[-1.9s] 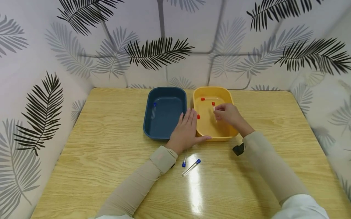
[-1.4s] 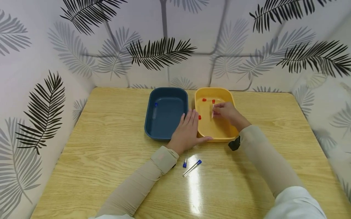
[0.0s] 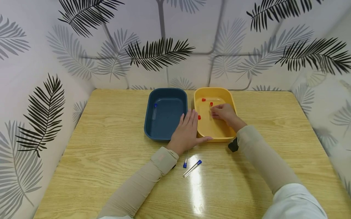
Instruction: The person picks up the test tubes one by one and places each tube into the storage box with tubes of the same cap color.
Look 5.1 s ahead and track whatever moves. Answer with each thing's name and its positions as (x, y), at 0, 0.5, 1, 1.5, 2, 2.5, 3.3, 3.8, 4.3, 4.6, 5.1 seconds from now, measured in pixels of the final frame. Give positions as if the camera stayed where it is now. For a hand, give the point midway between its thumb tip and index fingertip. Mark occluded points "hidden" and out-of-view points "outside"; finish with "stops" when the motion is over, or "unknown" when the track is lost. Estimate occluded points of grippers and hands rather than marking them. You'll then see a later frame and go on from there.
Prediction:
clear test tube with red cap: (211, 112) (202, 112) stops
clear test tube with blue cap: (192, 168) (192, 168) (192, 168) (192, 168) (192, 168) (192, 168) (193, 168) (195, 171) (194, 177) (186, 177) (179, 167)
right hand: (209, 109) (210, 109) (210, 109) (209, 108) (207, 107) (197, 112) (185, 122) (184, 123) unknown

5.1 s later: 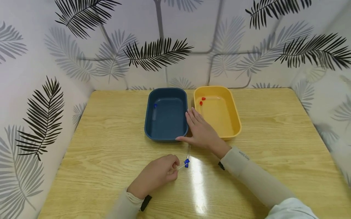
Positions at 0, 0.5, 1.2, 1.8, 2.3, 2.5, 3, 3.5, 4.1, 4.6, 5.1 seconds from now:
clear test tube with blue cap: (180, 167) (166, 137) (161, 105) (163, 96) (172, 99) (174, 100) (172, 104) (171, 107) (171, 108) (179, 105) (179, 105)
left hand: (178, 164) (168, 138) (164, 108) (167, 97) (174, 98) (176, 101) (175, 104) (174, 106) stops

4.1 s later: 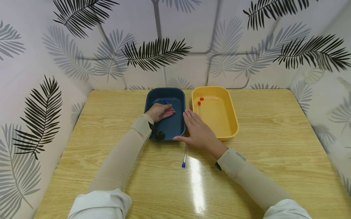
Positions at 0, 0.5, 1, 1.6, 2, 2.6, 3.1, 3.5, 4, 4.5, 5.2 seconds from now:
clear test tube with blue cap: (169, 108) (177, 105) stops
left hand: (173, 106) (173, 106) (172, 107) (172, 101) (167, 102) (167, 124) (172, 148) (179, 152) (184, 151) stops

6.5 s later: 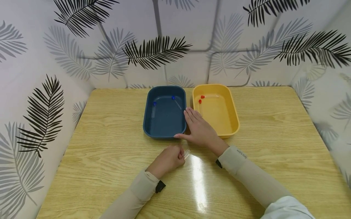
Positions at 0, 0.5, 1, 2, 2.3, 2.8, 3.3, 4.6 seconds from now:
clear test tube with blue cap: (183, 159) (183, 161) (175, 150) (162, 108) (164, 101) (167, 102) (166, 109) (166, 112)
left hand: (183, 155) (183, 157) (177, 148) (168, 109) (169, 102) (171, 102) (169, 108) (169, 112)

